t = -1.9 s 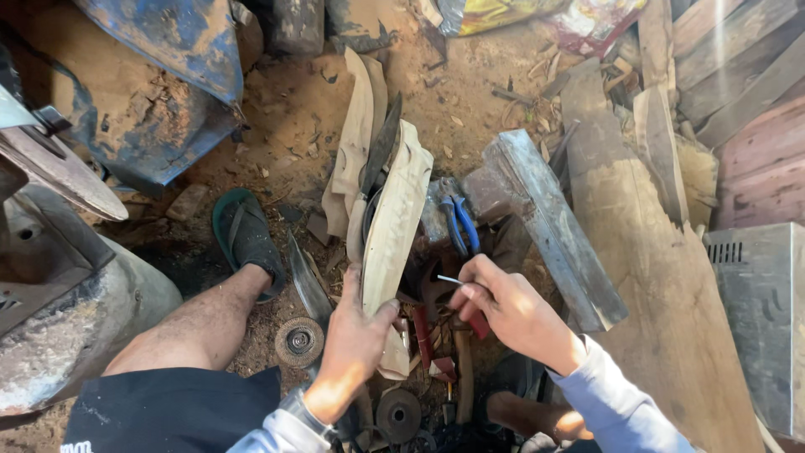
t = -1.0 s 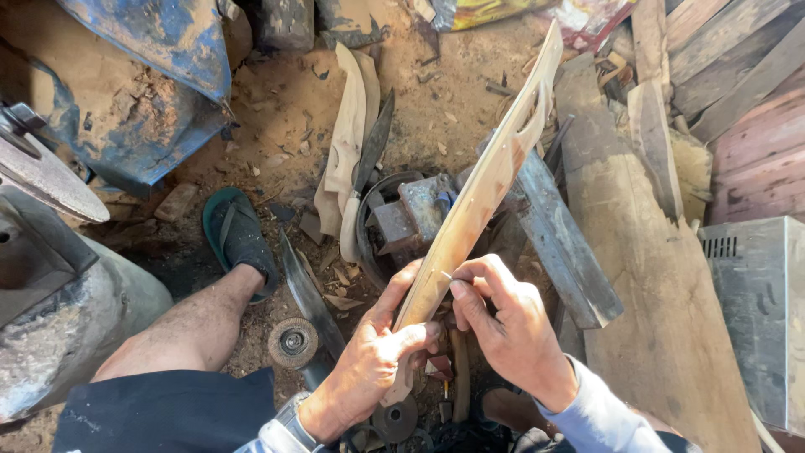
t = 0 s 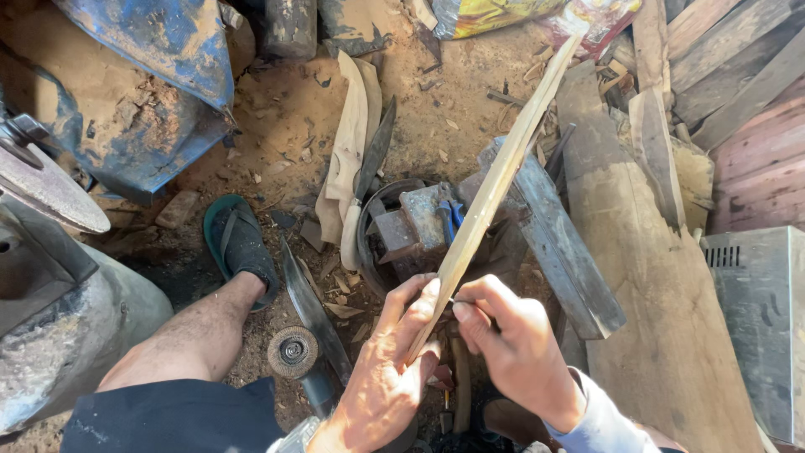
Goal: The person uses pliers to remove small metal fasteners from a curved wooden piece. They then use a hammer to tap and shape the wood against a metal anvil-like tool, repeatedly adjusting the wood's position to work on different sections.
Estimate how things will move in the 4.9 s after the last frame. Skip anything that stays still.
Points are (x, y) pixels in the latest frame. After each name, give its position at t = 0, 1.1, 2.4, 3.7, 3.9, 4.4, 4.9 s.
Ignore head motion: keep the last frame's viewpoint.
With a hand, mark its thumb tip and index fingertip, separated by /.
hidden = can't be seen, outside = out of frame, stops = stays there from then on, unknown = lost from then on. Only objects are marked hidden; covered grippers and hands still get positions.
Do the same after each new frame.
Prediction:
curved wooden sheath: (484, 214) (494, 227) (463, 226) (475, 231) (472, 237) (466, 237) (461, 238)
left hand: (428, 354)/(445, 287) (433, 364)/(455, 312) (427, 326)/(443, 305) (441, 350)/(449, 334) (447, 349)/(453, 335) (441, 348)/(448, 334) (440, 350)/(448, 329)
right hand: (461, 309)/(458, 302) (464, 323)/(460, 312) (444, 333)/(462, 313) (466, 330)/(454, 325) (464, 333)/(460, 324) (462, 332)/(456, 323) (467, 334)/(453, 332)

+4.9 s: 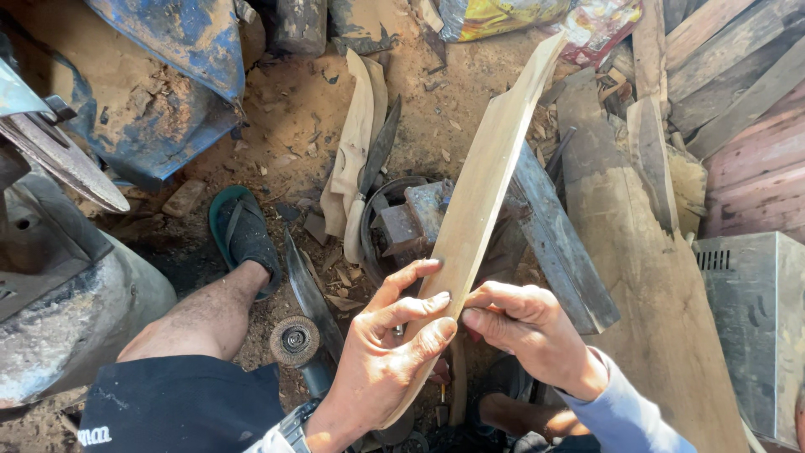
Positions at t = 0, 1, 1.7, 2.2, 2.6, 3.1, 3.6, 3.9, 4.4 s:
curved wooden sheath: (468, 224) (412, 222) (327, 203) (321, 202) (320, 188) (315, 226) (322, 203) (370, 235) (352, 229)
thin metal wire: hidden (414, 357) (416, 312) hidden hidden hidden hidden hidden hidden
blue-handled pliers: hidden (457, 223) (500, 254) (449, 323) (444, 330) (410, 344) (418, 358) (427, 360) (372, 357)
left hand: (446, 329)/(453, 311) (400, 261)/(414, 236) (382, 227)/(381, 200) (380, 232)/(369, 204) (385, 239)/(361, 204) (365, 263)/(344, 246) (345, 234)/(348, 218) (350, 232)/(392, 227) (363, 238)/(344, 213)
right hand: (469, 319)/(456, 316) (455, 249)/(475, 230) (483, 286)/(493, 274) (445, 368)/(457, 328) (441, 373)/(455, 333) (406, 375)/(431, 360) (412, 380)/(439, 392) (410, 387)/(418, 366) (454, 310)/(460, 300)

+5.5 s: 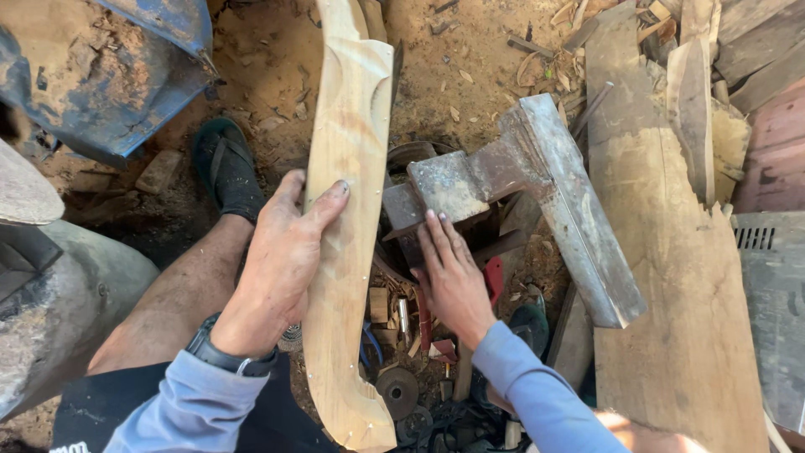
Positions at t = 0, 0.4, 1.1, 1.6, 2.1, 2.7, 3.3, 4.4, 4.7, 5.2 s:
curved wooden sheath: (346, 214) (395, 200) (402, 207) (401, 219) (398, 224) (398, 220) (439, 158) (374, 232) (365, 219) (388, 231)
claw hammer: (491, 249) (491, 249) (523, 302) (494, 255) (478, 253) (473, 252) (523, 272) (496, 257) (456, 245) (507, 262)
left hand: (340, 189)/(337, 179) (411, 168)/(377, 147) (415, 188)/(390, 163) (412, 196)/(387, 175) (415, 195)/(389, 172) (414, 193)/(390, 173) (409, 193)/(401, 154) (382, 186)/(374, 168) (368, 168)/(359, 154) (411, 191)/(382, 157)
right hand: (419, 271)/(426, 228) (435, 303)/(433, 268) (494, 296)/(498, 278) (471, 248)/(491, 236) (457, 242)/(473, 233) (452, 240)/(467, 233) (514, 235)/(508, 248) (464, 262)/(477, 222) (442, 262)/(456, 210) (474, 257)/(488, 241)

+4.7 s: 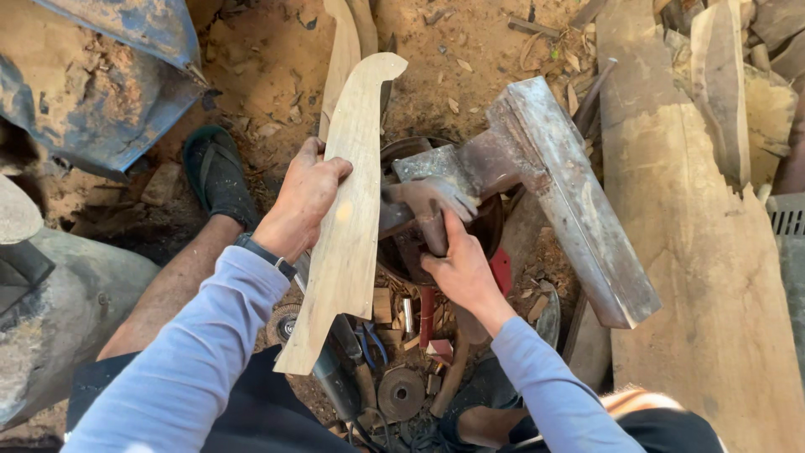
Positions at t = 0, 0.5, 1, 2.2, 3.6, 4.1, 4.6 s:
curved wooden sheath: (348, 216) (373, 227) (393, 220) (391, 227) (401, 233) (382, 264) (339, 215)
claw hammer: (440, 239) (488, 257) (475, 255) (464, 253) (500, 274) (507, 257) (452, 247)
left hand: (347, 164)/(340, 150) (393, 185)/(365, 151) (406, 182)/(380, 154) (408, 183)/(384, 155) (418, 211)/(429, 197) (411, 219)/(393, 201) (387, 238)/(387, 238)
right hand: (429, 257)/(443, 203) (458, 251)/(474, 234) (451, 234)/(460, 227) (442, 234)/(456, 243) (476, 236)/(481, 251) (473, 243)/(494, 231) (437, 269)/(446, 231)

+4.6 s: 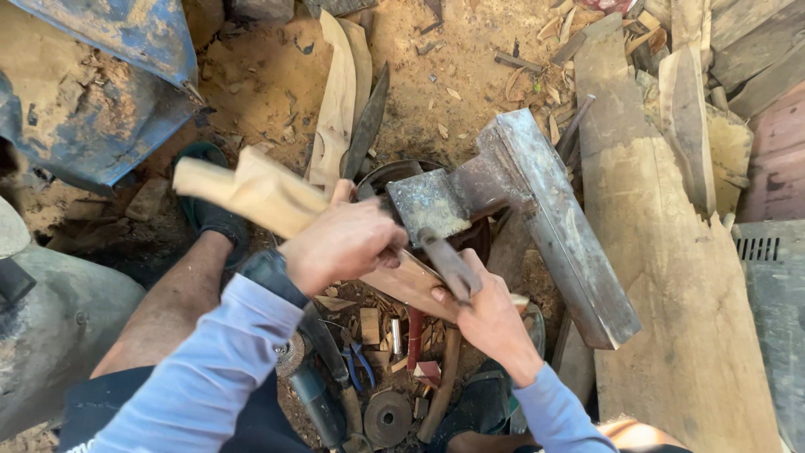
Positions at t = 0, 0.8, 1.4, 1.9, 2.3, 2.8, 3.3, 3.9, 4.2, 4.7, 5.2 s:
curved wooden sheath: (340, 233) (407, 194) (406, 197) (405, 196) (403, 195) (405, 197) (405, 196) (457, 133) (511, 304) (404, 308) (382, 292)
claw hammer: (450, 267) (466, 289) (464, 280) (465, 281) (457, 278) (459, 281) (462, 276) (509, 296) (522, 284) (455, 309) (480, 280)
left hand: (387, 257)/(386, 257) (406, 202)/(384, 187) (401, 206)/(382, 197) (401, 205)/(383, 199) (398, 206)/(381, 197) (400, 205)/(382, 196) (400, 205)/(383, 198) (431, 216)/(406, 174) (386, 231)/(410, 210) (401, 211)/(371, 186) (404, 214)/(381, 190)
right hand: (435, 289)/(444, 251) (443, 258)/(449, 251) (441, 246)/(451, 248) (441, 243)/(453, 249) (437, 249)/(450, 251) (435, 249)/(449, 253) (437, 240)/(453, 244) (517, 237)/(488, 249) (547, 243)/(487, 250) (425, 294)/(432, 260) (452, 243)/(460, 246)

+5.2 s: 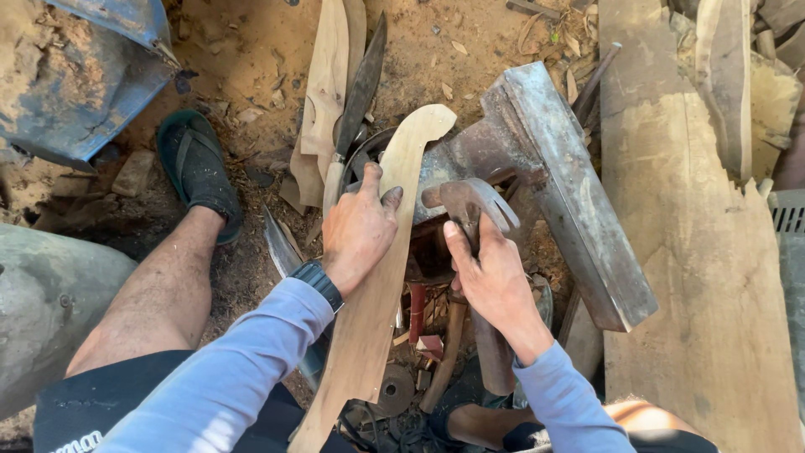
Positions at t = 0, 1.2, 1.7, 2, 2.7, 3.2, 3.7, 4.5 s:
curved wooden sheath: (374, 277) (394, 255) (386, 188) (371, 152) (391, 156) (389, 152) (366, 152) (325, 147)
claw hammer: (478, 264) (480, 295) (449, 287) (464, 270) (463, 252) (463, 248) (470, 266) (457, 215)
left hand: (396, 192)/(371, 166) (385, 149)/(345, 133) (397, 188)/(392, 179) (386, 146)/(337, 127) (405, 159)/(364, 139) (402, 158)/(364, 140) (353, 124)/(379, 166) (326, 135)/(285, 110)
right hand: (446, 226)/(457, 227) (454, 248)/(452, 247) (414, 275)/(421, 234) (434, 245)/(451, 238) (443, 215)/(459, 217) (443, 221)/(457, 226) (454, 228)/(462, 241) (448, 222)/(460, 183)

